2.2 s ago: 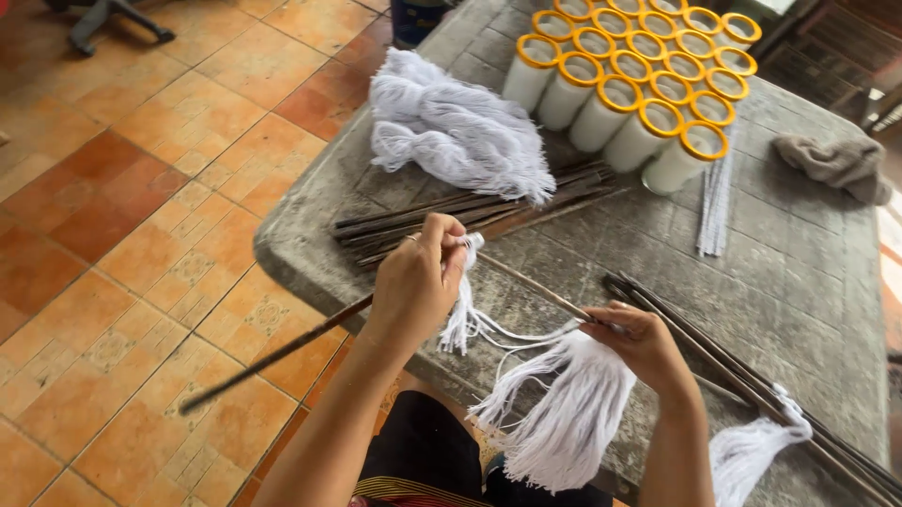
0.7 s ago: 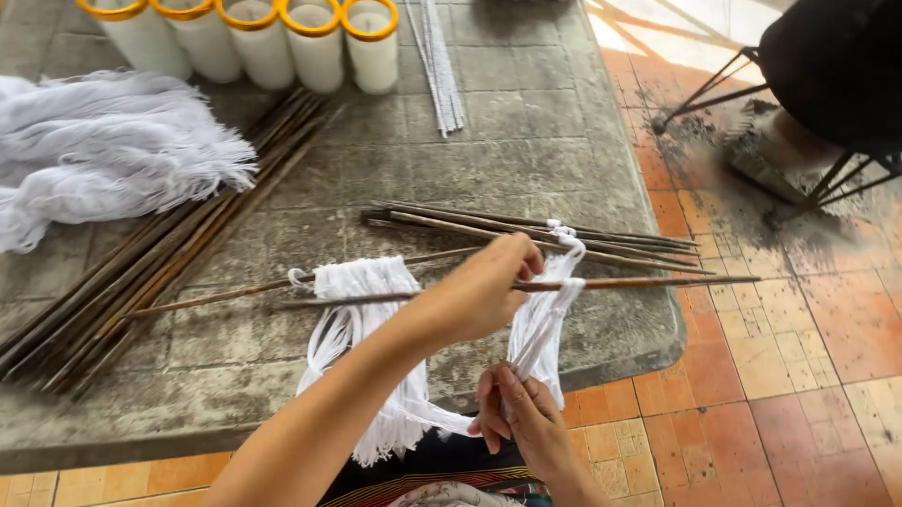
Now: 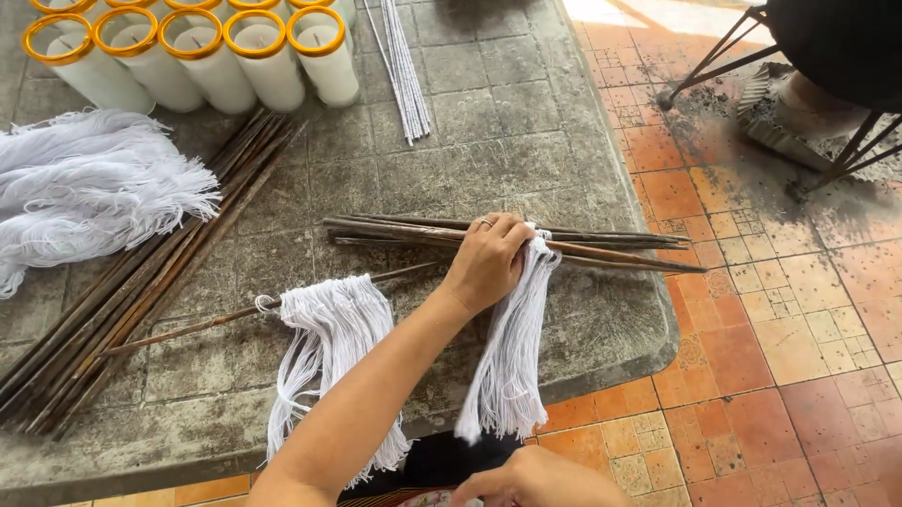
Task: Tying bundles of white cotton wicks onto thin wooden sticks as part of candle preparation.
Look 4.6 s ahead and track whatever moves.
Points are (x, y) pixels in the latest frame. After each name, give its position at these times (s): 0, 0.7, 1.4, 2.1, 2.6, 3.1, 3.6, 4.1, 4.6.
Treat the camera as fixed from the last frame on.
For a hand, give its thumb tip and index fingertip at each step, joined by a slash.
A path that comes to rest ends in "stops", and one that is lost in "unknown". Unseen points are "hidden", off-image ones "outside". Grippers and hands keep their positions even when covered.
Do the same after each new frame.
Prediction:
thin light-brown wooden stick: (282, 304) (307, 288) (228, 325) (243, 332) (246, 315) (237, 319) (244, 306) (233, 305) (241, 297)
large bundle of white cotton wicks: (342, 352) (364, 359) (328, 387) (321, 388) (317, 384) (319, 383) (320, 379) (304, 384) (319, 375)
left hand: (524, 246)/(530, 237) (245, 344)/(247, 324) (293, 499)/(316, 462) (247, 324)/(265, 314) (260, 339)/(262, 330) (260, 345)/(265, 339) (243, 407)/(280, 403) (200, 368)/(198, 341) (255, 334)/(247, 332)
right hand: outside (401, 275)/(384, 263) (345, 298)/(324, 289) (241, 339)/(252, 314) (256, 337)/(249, 312) (259, 334)/(238, 312) (254, 321)/(250, 318) (211, 327)/(206, 300) (211, 328)/(206, 303)

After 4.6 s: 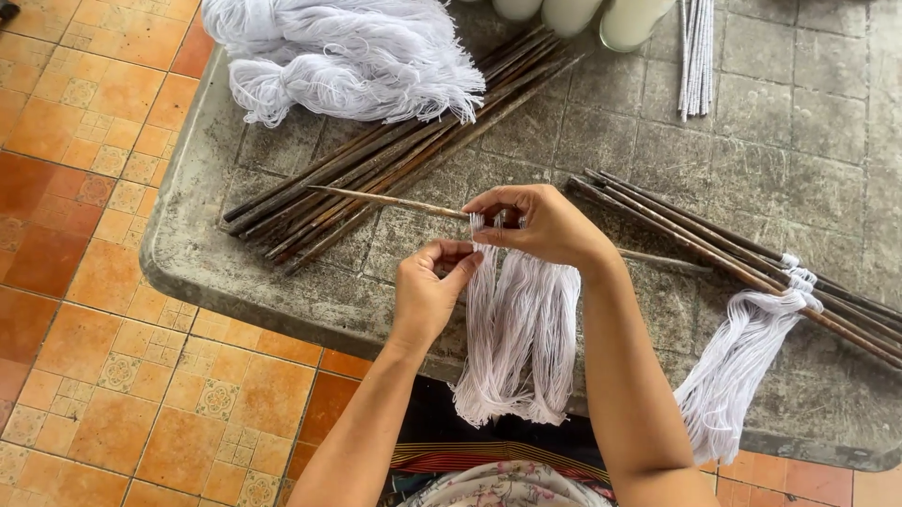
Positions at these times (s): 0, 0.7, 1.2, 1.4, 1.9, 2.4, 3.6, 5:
left hand: (487, 260)/(477, 254) (474, 257)/(465, 253) (488, 262)/(469, 236) (495, 262)/(476, 245) (478, 249)/(471, 249) (488, 256)/(478, 240) (482, 255)/(471, 251) (478, 246)/(475, 243)
right hand: (472, 241)/(468, 214) (480, 238)/(476, 208) (482, 241)/(478, 211) (482, 242)/(478, 212) (492, 243)/(483, 209) (497, 243)/(485, 209) (498, 242)/(490, 205) (509, 248)/(492, 208)

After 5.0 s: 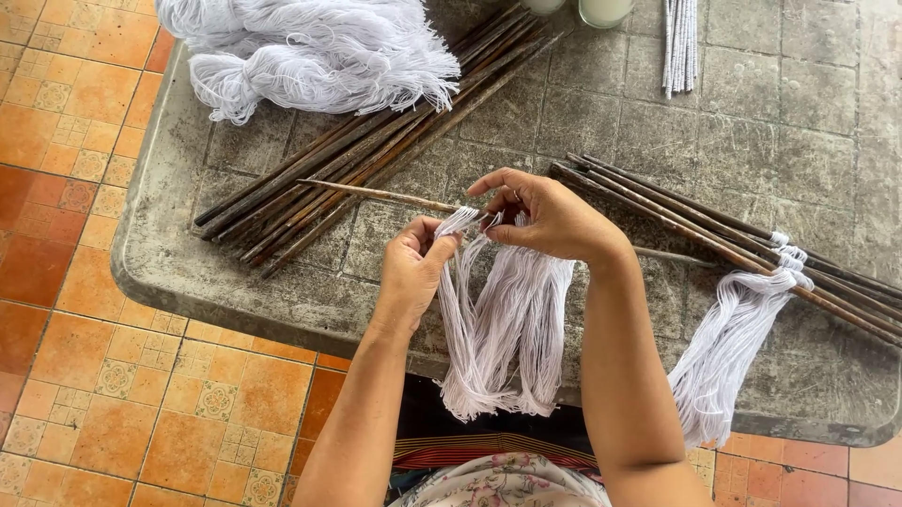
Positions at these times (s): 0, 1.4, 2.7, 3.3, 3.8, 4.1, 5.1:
left hand: (458, 237)/(456, 234) (463, 238)/(464, 242) (419, 293)/(405, 318) (477, 261)/(469, 264) (472, 300)/(463, 300) (476, 295)/(462, 283) (460, 253)/(451, 237)
right hand: (488, 239)/(469, 197) (499, 244)/(479, 196) (478, 237)/(454, 212) (454, 226)/(450, 208) (457, 222)/(448, 208) (452, 232)/(446, 207) (459, 233)/(451, 197)

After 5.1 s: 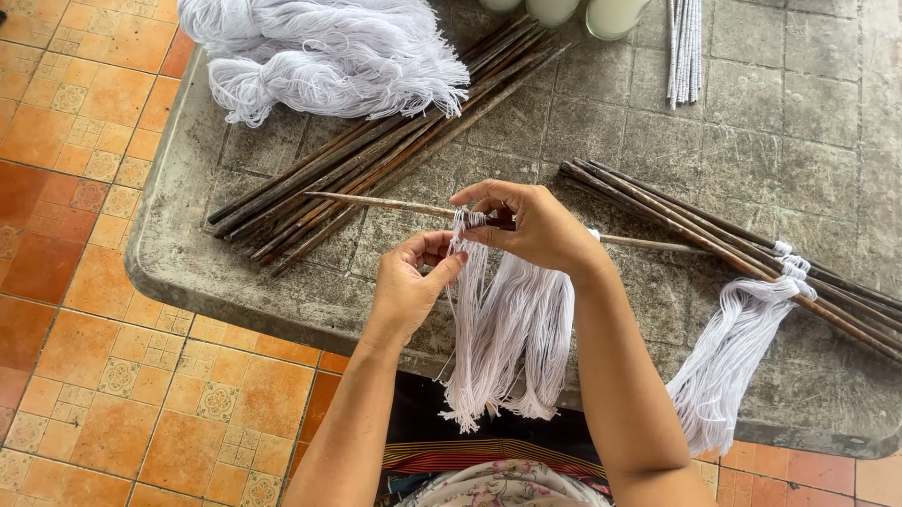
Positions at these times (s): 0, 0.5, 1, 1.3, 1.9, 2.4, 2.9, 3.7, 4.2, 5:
thin light-brown wooden stick: (499, 221) (503, 221) (505, 221) (507, 220) (508, 221) (507, 220) (505, 218) (516, 226) (515, 227) (522, 216)
thin dark wooden stick: hidden hidden hidden hidden hidden hidden hidden (408, 172) (386, 230) (254, 298)
small bundle of white cotton wicks: hidden hidden hidden hidden hidden (466, 323) (465, 314) (465, 290) (458, 310) (469, 312)
left hand: (466, 258)/(458, 242) (462, 248)/(447, 248) (475, 251)/(467, 249) (470, 248)/(464, 250) (473, 261)/(467, 255) (483, 256)/(478, 252) (462, 263)/(475, 237) (424, 176)/(435, 140) (394, 241)/(421, 174) (322, 289)/(326, 276)
right hand: (466, 238)/(459, 202) (472, 236)/(462, 202) (475, 237)/(466, 200) (479, 233)/(471, 195) (483, 233)/(473, 193) (482, 233)/(472, 193) (493, 231)/(473, 200) (499, 245)/(494, 220) (503, 246)/(504, 232) (519, 229)/(501, 209)

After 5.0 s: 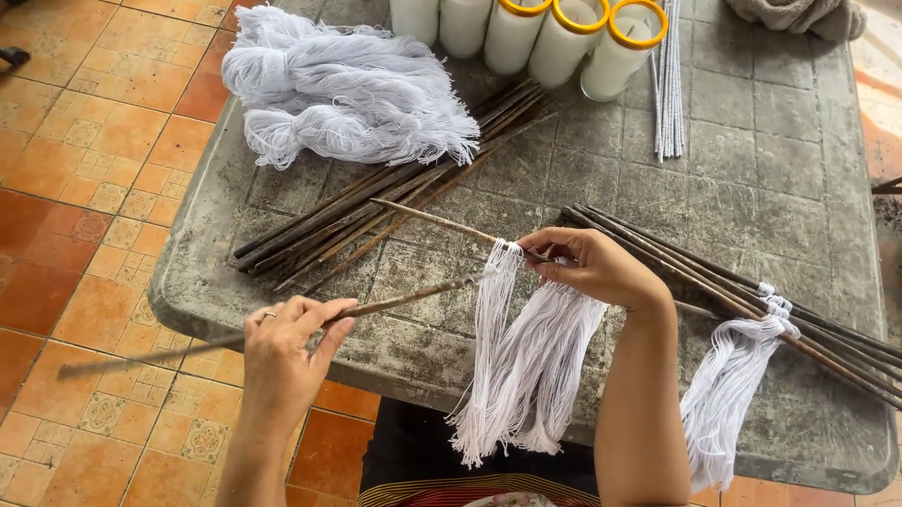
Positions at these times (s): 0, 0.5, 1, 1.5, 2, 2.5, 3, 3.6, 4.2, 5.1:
thin light-brown wooden stick: (536, 256) (538, 258) (539, 261) (555, 234) (551, 264) (544, 257) (507, 260) (507, 260) (507, 260) (475, 244)
large bundle of white cotton wicks: (547, 359) (548, 360) (551, 361) (558, 354) (543, 367) (542, 367) (540, 346) (540, 346) (540, 346) (532, 348)
thin dark wooden stick: (289, 330) (262, 309) (295, 293) (385, 286) (463, 290) (244, 221) (414, 278) (740, 296) (750, 311) (735, 295)
small bundle of white cotton wicks: (489, 345) (490, 344) (496, 347) (507, 319) (499, 328) (328, 212) (503, 249) (678, 415) (660, 386) (689, 357)
left hand: (351, 321)/(354, 310) (369, 292)/(357, 287) (402, 290)/(394, 281) (411, 286)/(411, 278) (490, 263)/(495, 265) (254, 185)/(246, 183) (438, 285)/(463, 265) (737, 292)/(756, 289) (718, 304)/(747, 282) (480, 354)/(475, 365)
right hand: (536, 268)/(518, 250) (542, 272)/(523, 250) (544, 274)/(523, 250) (546, 245)/(544, 232) (514, 272)/(513, 257) (524, 269)/(519, 250) (671, 207)/(607, 194) (670, 451)/(629, 475) outside (512, 267)/(506, 251)

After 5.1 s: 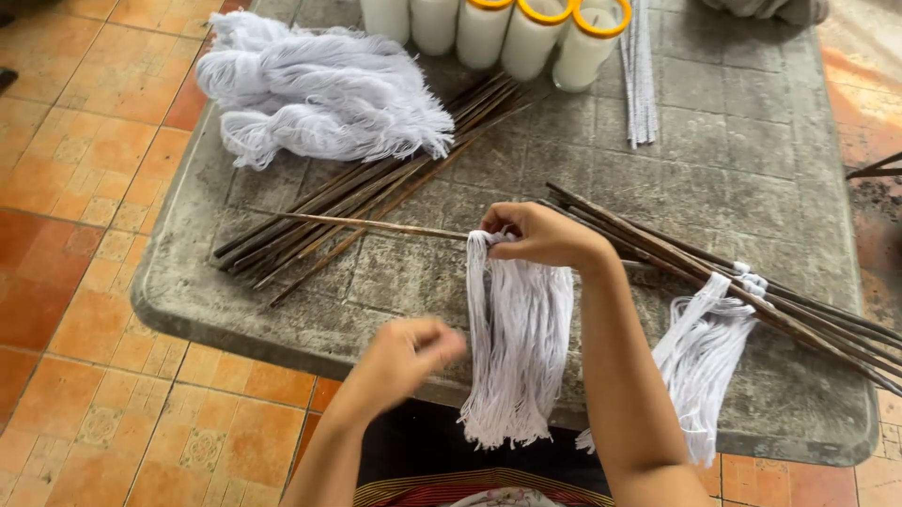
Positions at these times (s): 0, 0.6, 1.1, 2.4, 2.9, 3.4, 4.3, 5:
thin light-brown wooden stick: (458, 237) (461, 233) (468, 240) (472, 243) (475, 245) (480, 248) (476, 241) (476, 238)
left hand: (465, 343)/(460, 355) (473, 270)/(471, 259) (477, 335)/(496, 346) (466, 264)/(464, 267) (475, 270)/(475, 274) (453, 293)/(465, 300) (474, 279)/(456, 261) (455, 269)/(443, 260)
right hand: (494, 257)/(488, 242) (476, 252)/(472, 228) (491, 255)/(464, 236) (477, 261)/(468, 233) (482, 265)/(475, 236) (489, 263)/(482, 253) (457, 253)/(450, 231) (459, 251)/(451, 223)

